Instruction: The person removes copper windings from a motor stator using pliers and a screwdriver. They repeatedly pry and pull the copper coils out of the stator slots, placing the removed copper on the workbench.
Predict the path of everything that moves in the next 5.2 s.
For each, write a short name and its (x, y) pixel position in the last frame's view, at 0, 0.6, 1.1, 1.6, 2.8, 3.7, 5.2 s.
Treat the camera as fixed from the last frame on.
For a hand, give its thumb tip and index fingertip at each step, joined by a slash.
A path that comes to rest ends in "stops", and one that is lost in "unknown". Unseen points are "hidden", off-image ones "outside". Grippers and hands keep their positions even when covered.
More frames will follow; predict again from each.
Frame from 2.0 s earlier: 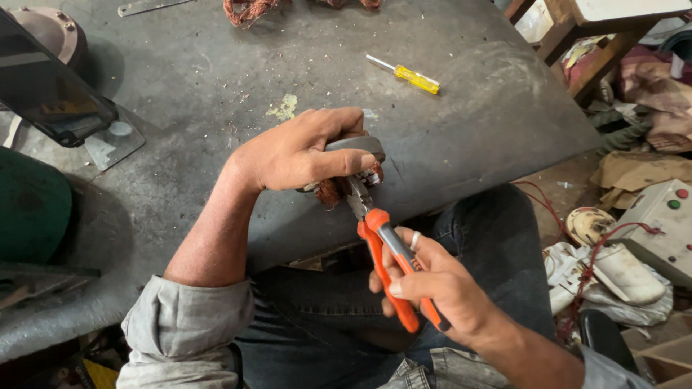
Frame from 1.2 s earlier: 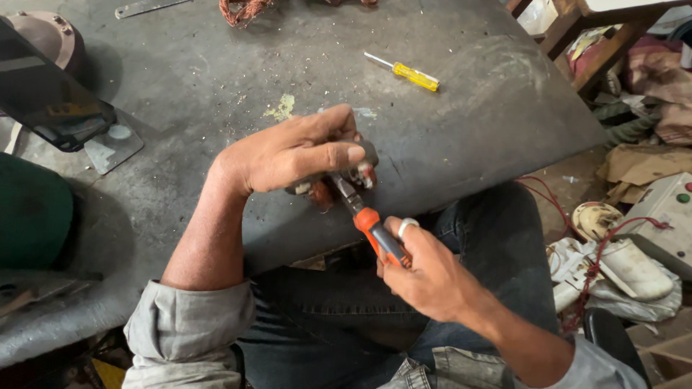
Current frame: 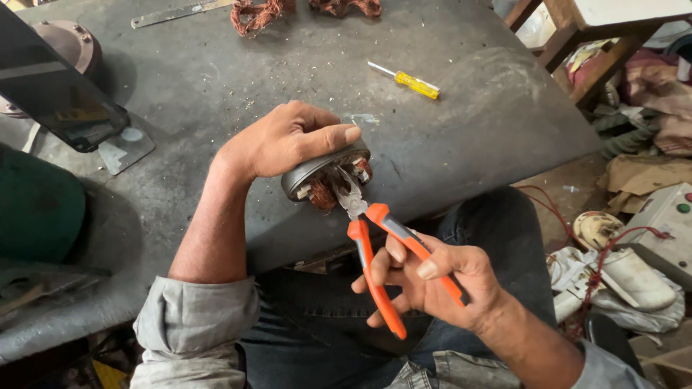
round motor stator with copper windings: (325, 170) (327, 171) (327, 165) (328, 164) (299, 140) (321, 156) (340, 175)
orange-handled pliers: (375, 231) (356, 237) (531, 128) (486, 88) stops
small yellow screwdriver: (409, 81) (409, 81) (409, 81) (400, 79) (344, 176) (349, 191) (375, 206)
left hand: (353, 134)/(344, 144) (354, 139)/(353, 138) (349, 140)/(352, 137) (354, 143)/(354, 140) (302, 89)/(307, 117) (352, 109)/(325, 117) (386, 148)/(339, 140)
right hand: (434, 268)/(403, 255) (374, 305)/(360, 264) (541, 181)/(546, 151) (399, 91)/(401, 69) (352, 184)/(342, 163) (343, 189)/(354, 187) (379, 210)/(376, 201)

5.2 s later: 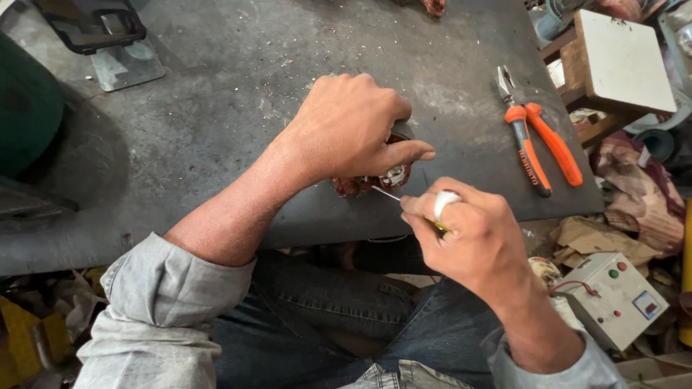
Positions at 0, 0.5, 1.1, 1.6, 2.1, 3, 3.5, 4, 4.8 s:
round motor stator with copper windings: (371, 168) (372, 164) (360, 150) (361, 156) (359, 150) (360, 153) (361, 155) (360, 154) (349, 131)
small yellow screwdriver: (419, 213) (403, 211) (402, 209) (392, 189) (471, 192) (429, 200) (428, 197) (425, 189) (403, 196)
left hand: (429, 154)/(378, 132) (423, 147)/(379, 124) (418, 124)/(375, 107) (416, 125)/(371, 121) (415, 124)/(371, 112) (416, 130)/(367, 120) (417, 133)/(366, 125) (417, 122)/(372, 114) (400, 95)/(366, 99)
right hand: (405, 215)/(408, 206) (393, 213)/(395, 204) (384, 205)/(391, 200) (380, 185)/(385, 186) (457, 201)/(478, 200) (432, 210)/(430, 198) (430, 212)/(425, 198) (433, 198)/(427, 188) (397, 207)/(406, 188)

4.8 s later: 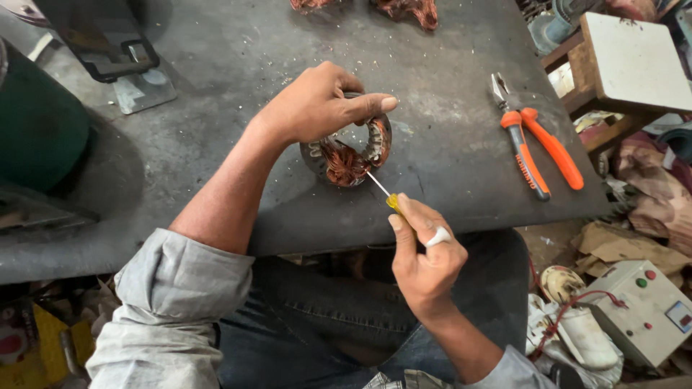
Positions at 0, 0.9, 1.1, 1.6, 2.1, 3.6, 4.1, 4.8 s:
round motor stator with copper windings: (346, 142) (350, 152) (347, 153) (352, 137) (339, 122) (370, 165) (381, 176) (370, 171)
orange-handled pliers: (524, 130) (524, 130) (524, 130) (524, 130) (524, 130) (408, 262) (411, 239) (394, 238)
small yellow screwdriver: (394, 202) (372, 167) (381, 175) (397, 189) (394, 168) (478, 131) stops
left hand: (392, 106)/(362, 111) (396, 104)/(364, 109) (383, 96)/(367, 101) (385, 100)/(349, 112) (364, 65)/(344, 102) (404, 146)/(376, 137) (417, 174)/(383, 151) (408, 157)/(379, 156)
right hand: (394, 213)/(400, 194) (396, 132)/(392, 114) (393, 103)/(391, 82) (384, 189)/(399, 184) (379, 166)/(393, 166) (442, 324)/(412, 276) (454, 287)/(419, 250) (400, 292)/(400, 269)

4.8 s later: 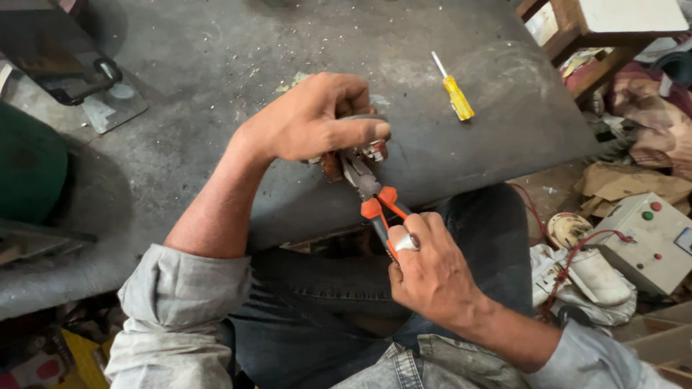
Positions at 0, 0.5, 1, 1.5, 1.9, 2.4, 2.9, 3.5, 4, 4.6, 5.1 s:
round motor stator with copper windings: (348, 149) (345, 147) (343, 146) (339, 145) (332, 142) (320, 140) (322, 141) (320, 144) (317, 143) (327, 149) (320, 144)
orange-handled pliers: (385, 212) (394, 234) (379, 224) (377, 227) (379, 226) (355, 222) (361, 221) (357, 211) (363, 219) (347, 205) (347, 204)
left hand: (382, 128)/(355, 132) (373, 124)/(348, 125) (372, 119)/(343, 123) (370, 116)/(343, 124) (362, 117)/(342, 121) (344, 106)/(321, 116) (347, 115)/(330, 121) (350, 104)/(326, 121) (338, 117)/(324, 120) (353, 133)/(325, 130) (349, 119)/(316, 119)
right hand: (400, 262)/(396, 240) (431, 288)/(390, 249) (424, 272)/(406, 259) (391, 290)/(388, 267) (401, 286)/(389, 262) (360, 274)/(361, 260) (387, 270)/(381, 258) (367, 263)/(364, 227) (382, 270)/(370, 249) (356, 249)/(359, 232) (351, 252)/(354, 222)

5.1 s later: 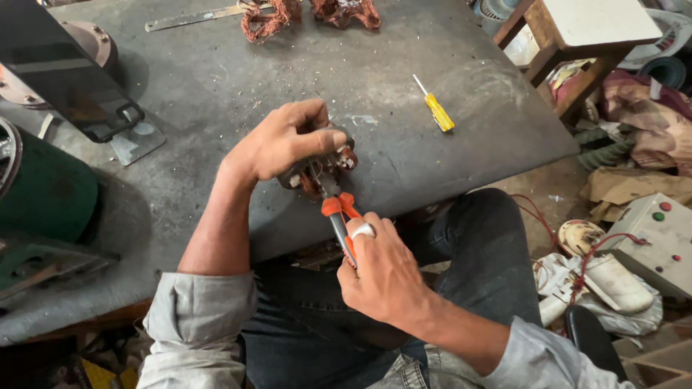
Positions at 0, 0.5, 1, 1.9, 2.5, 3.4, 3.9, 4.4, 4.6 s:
round motor stator with copper windings: (316, 162) (310, 158) (330, 163) (309, 158) (310, 153) (313, 169) stops
orange-handled pliers: (343, 214) (385, 222) (369, 213) (372, 212) (372, 226) (362, 225) (354, 228) (343, 217) (345, 219)
left hand: (339, 139)/(311, 141) (325, 124)/(319, 140) (357, 154)/(329, 145) (322, 133)/(313, 139) (328, 124)/(334, 109) (325, 161)/(316, 158) (333, 161)/(325, 155) (335, 154)/(323, 156) (329, 148)/(321, 150)
right hand: (351, 261)/(352, 232) (409, 279)/(402, 253) (399, 258)/(391, 247) (408, 260)/(396, 247) (388, 274)/(374, 248) (392, 273)/(376, 258) (371, 279)/(361, 262) (360, 266)/(355, 233) (364, 265)/(364, 244)

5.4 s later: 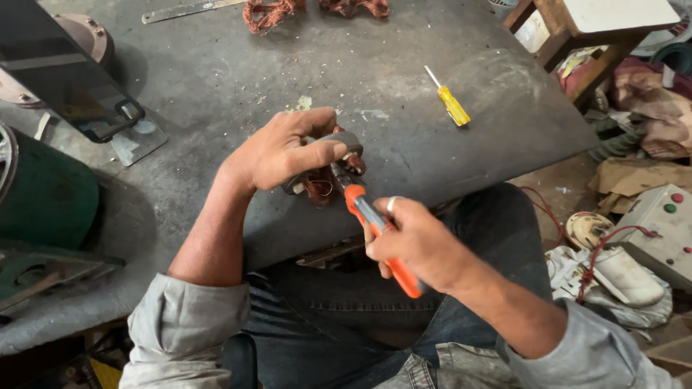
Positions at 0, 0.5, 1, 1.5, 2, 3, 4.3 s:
round motor stator with copper windings: (322, 166) (321, 167) (319, 158) (316, 156) (327, 157) (321, 151) (315, 157)
orange-handled pliers: (364, 210) (355, 217) (398, 258) (506, 132) (442, 79) stops
left hand: (341, 150)/(328, 144) (337, 150)/(328, 151) (328, 130)/(327, 140) (323, 122)/(329, 140) (326, 122)/(342, 118) (319, 119)/(323, 114) (330, 124)/(331, 119)
right hand: (369, 245)/(364, 238) (365, 256)/(364, 237) (425, 298)/(405, 277) (501, 172)/(512, 154) (421, 138)/(429, 128) (314, 184)/(355, 126) (322, 179)/(331, 98)

